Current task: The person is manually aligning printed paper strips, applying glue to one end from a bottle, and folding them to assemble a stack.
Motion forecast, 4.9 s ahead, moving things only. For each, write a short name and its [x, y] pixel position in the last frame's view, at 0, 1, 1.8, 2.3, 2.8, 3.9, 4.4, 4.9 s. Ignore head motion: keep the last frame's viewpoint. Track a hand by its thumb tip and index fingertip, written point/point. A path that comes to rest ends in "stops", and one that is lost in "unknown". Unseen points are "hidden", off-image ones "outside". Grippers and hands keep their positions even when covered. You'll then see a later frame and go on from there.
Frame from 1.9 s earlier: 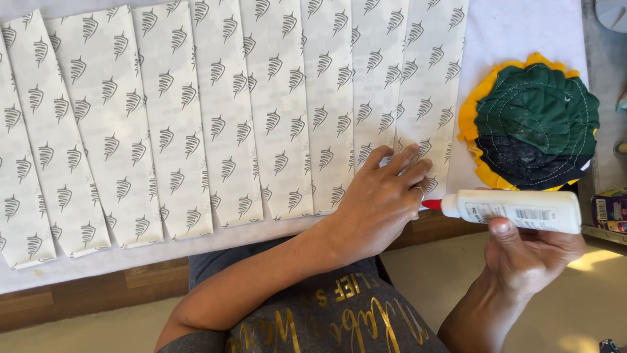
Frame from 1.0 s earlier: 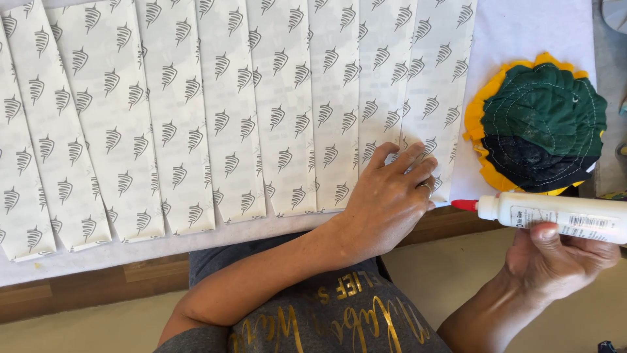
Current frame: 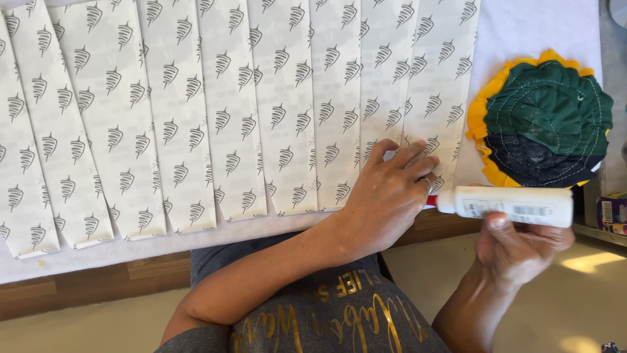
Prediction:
white glue bottle with red tip: [506, 205] [494, 202] [476, 203] [477, 204] [448, 203] [396, 208] [440, 208] [432, 201]
left hand: [414, 183]/[425, 183] [367, 200]/[367, 209] [373, 205]/[369, 208] [382, 206]/[373, 201] [364, 194]/[369, 202] [334, 216]/[331, 199] [332, 199]/[333, 195] [318, 199]/[331, 195]
right hand: [499, 215]/[519, 196] [486, 215]/[500, 209] [469, 216]/[485, 212] [467, 217]/[484, 206] [439, 217]/[455, 199] [378, 224]/[394, 196] [423, 222]/[475, 217] [420, 216]/[470, 210]

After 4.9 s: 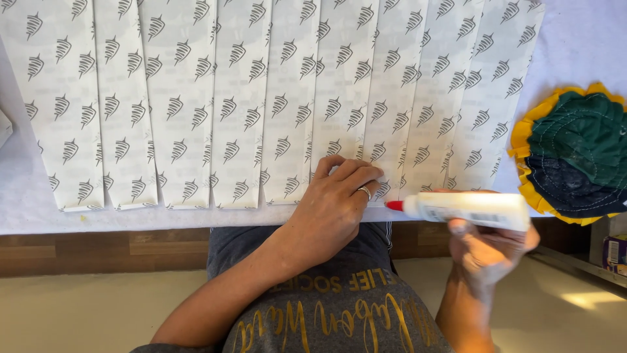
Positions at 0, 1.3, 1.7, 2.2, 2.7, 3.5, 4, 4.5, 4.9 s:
white glue bottle with red tip: [466, 209] [433, 205] [393, 204] [443, 206] [356, 202] [347, 201] [385, 195] [300, 197] [272, 199]
left hand: [359, 191]/[373, 189] [330, 198]/[336, 192] [325, 192]/[333, 193] [300, 189]/[316, 184] [285, 215]/[287, 186] [276, 192]/[281, 190] [246, 197]/[277, 182] [231, 215]/[226, 195] [231, 224]/[227, 192]
right hand: [451, 223]/[506, 222] [417, 219]/[435, 197] [377, 219]/[393, 193] [435, 215]/[458, 189] [338, 219]/[356, 187] [325, 216]/[345, 189] [375, 208]/[393, 184] [283, 214]/[298, 189] [257, 219]/[270, 186]

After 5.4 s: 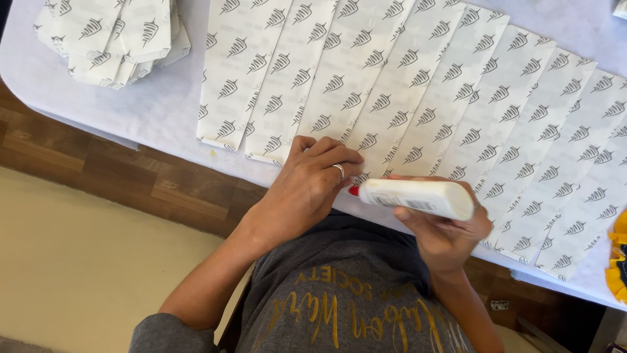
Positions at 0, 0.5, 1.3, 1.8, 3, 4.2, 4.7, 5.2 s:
white glue bottle with red tip: [416, 196] [456, 208] [332, 168] [377, 174] [319, 144] [309, 142] [265, 120] [205, 109]
left hand: [347, 176]/[354, 179] [328, 169]/[350, 166] [294, 191]/[305, 158] [302, 166]/[306, 156] [250, 163]/[260, 136] [235, 143]/[256, 136] [214, 128]/[206, 118] [186, 157]/[200, 130]
right hand: [395, 208]/[419, 186] [439, 217]/[457, 197] [319, 180]/[338, 161] [360, 187]/[385, 166] [311, 155]/[333, 146] [300, 155]/[320, 139] [261, 139]/[278, 117] [203, 131]/[227, 118]

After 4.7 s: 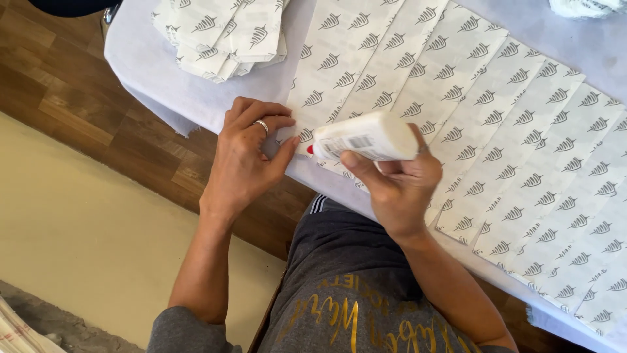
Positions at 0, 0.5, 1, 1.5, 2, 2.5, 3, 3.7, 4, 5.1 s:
white glue bottle with red tip: [364, 138] [312, 120] [356, 139] [359, 136] [331, 128] [395, 133] outside outside stops
printed paper strip: [615, 275] [615, 275] [615, 275] [615, 275] [615, 275] [615, 275] [615, 275] [615, 275] outside outside
left hand: [297, 135]/[293, 125] [269, 159]/[285, 135] [282, 153]/[292, 124] [288, 148]/[292, 123] [268, 144]/[293, 124] [267, 139]/[297, 127] [353, 162]/[348, 173] outside [596, 317]/outside [601, 314]/[585, 320]
right hand: [347, 154]/[368, 136] [296, 138]/[320, 129] [338, 151]/[362, 149] [341, 151]/[364, 133] [313, 146]/[336, 124] [378, 156]/[398, 128] outside outside [617, 340]/outside outside

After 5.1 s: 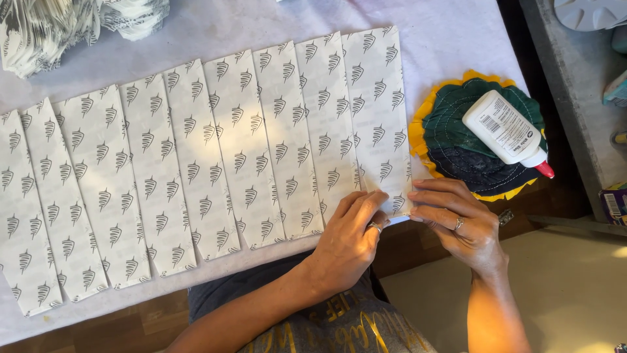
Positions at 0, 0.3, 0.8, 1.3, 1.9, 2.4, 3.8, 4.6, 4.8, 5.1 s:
left hand: [377, 215]/[372, 230] [382, 213]/[375, 224] [386, 213]/[380, 214] [398, 210]/[381, 202] [369, 226]/[375, 221] [337, 225]/[339, 221] [340, 223]/[338, 229] [349, 224]/[346, 221] [345, 220]/[344, 221] [337, 221]/[343, 221]
right hand: [416, 214]/[413, 213] [411, 211]/[415, 209] [396, 201]/[413, 200] [412, 192]/[417, 196] [416, 196]/[419, 195] [361, 220]/[361, 212] [365, 212]/[373, 216] [368, 208]/[373, 207] [368, 207]/[372, 206] [363, 208]/[370, 204]

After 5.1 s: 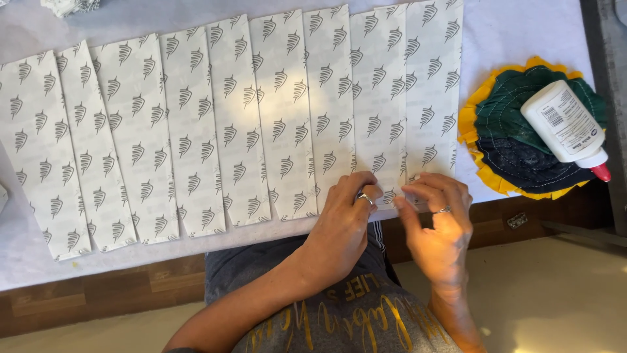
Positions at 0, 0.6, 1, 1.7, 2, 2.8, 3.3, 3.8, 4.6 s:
printed paper strip: [330, 107] [329, 113] [326, 113] [330, 119] [330, 120] [333, 118] [332, 118] [334, 118] [329, 123]
left hand: [369, 202]/[376, 202] [327, 215]/[330, 211] [324, 215]/[318, 216] [329, 221]/[327, 217] [326, 214]/[321, 218] [326, 217]/[321, 221] [323, 217]/[322, 215] [316, 216]/[324, 213] [322, 226]/[333, 211]
right hand: [397, 192]/[406, 188] [344, 209]/[346, 205] [348, 210]/[346, 212] [351, 216]/[353, 217] [352, 211]/[356, 215] [353, 211]/[362, 218] [352, 211]/[363, 218] [355, 207]/[365, 205] [361, 207]/[358, 203]

